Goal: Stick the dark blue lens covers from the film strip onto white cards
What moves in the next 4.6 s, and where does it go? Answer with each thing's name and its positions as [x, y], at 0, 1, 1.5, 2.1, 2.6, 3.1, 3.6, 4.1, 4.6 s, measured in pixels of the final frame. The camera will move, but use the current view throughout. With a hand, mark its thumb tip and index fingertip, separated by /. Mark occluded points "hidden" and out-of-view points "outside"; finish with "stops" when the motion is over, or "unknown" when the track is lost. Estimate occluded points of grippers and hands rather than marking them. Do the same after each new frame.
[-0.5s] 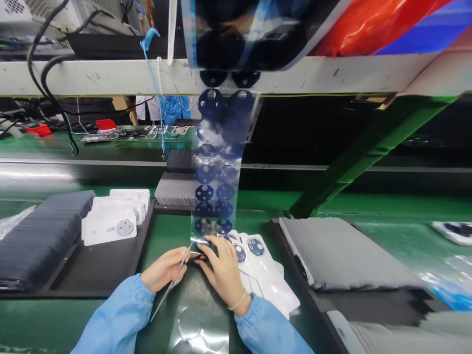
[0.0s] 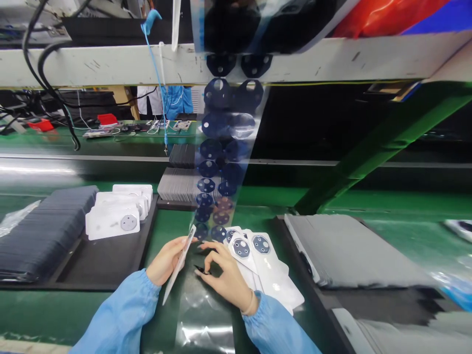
white card: [179, 264] [211, 278] [211, 281] [209, 280] [208, 279] [208, 280] [212, 277] [215, 285] [209, 281]
dark blue round lens cover: [201, 269] [212, 257] [212, 258] [212, 258] [212, 257] [212, 258] [210, 258] [212, 263] [204, 254]
left hand: [191, 240]/[195, 242] [203, 259]/[207, 250] [202, 259]/[208, 249] [202, 259]/[208, 249] [202, 258]/[208, 248] [203, 260]/[208, 249] [207, 263]/[202, 262] [214, 269]/[202, 264] [200, 252]/[195, 255]
right hand: [204, 267]/[210, 271] [214, 255]/[230, 249] [213, 256]/[228, 246] [213, 256]/[226, 246] [212, 255]/[224, 245] [211, 256]/[222, 247] [209, 259]/[221, 247] [214, 254]/[220, 248] [204, 262]/[213, 236]

